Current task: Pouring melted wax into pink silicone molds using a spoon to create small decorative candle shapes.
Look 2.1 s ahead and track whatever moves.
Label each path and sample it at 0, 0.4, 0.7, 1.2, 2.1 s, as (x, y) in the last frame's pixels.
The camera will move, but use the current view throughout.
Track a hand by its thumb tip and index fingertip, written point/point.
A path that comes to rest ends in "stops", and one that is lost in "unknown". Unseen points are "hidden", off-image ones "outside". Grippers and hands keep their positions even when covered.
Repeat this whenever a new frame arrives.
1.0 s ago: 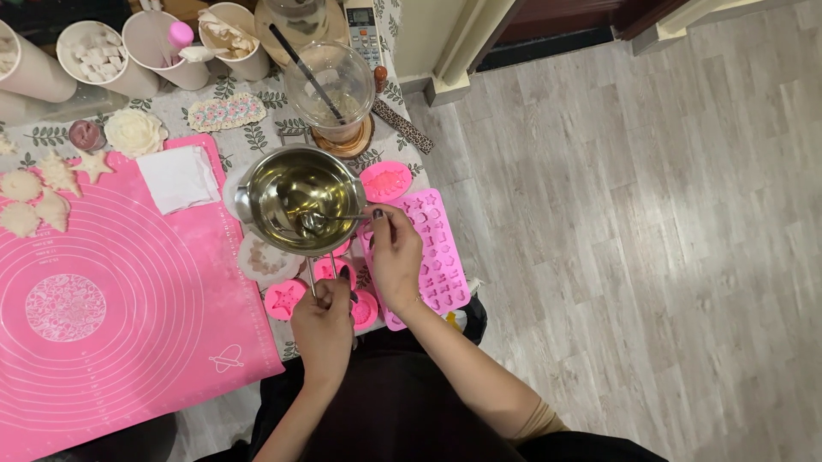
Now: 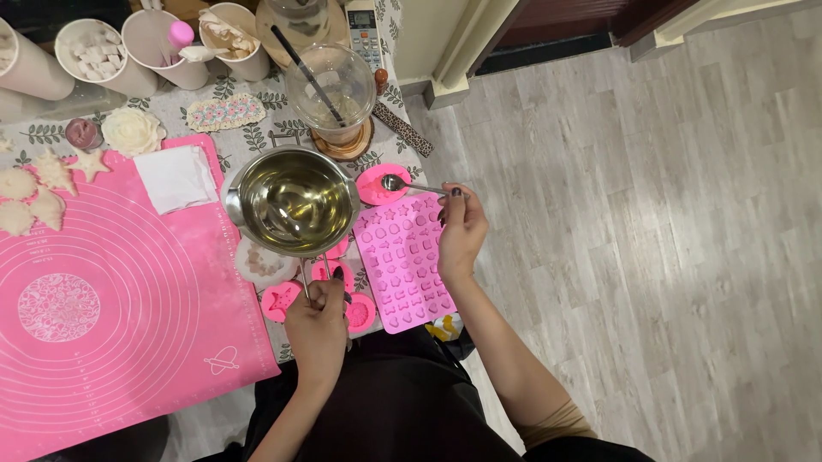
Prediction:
small metal spoon: (421, 187) (404, 196) (368, 207) (350, 220) (422, 190)
right hand: (455, 193)/(443, 186) (428, 216)/(417, 204) (406, 217)/(394, 207) (385, 219)/(370, 212) (455, 200)/(444, 194)

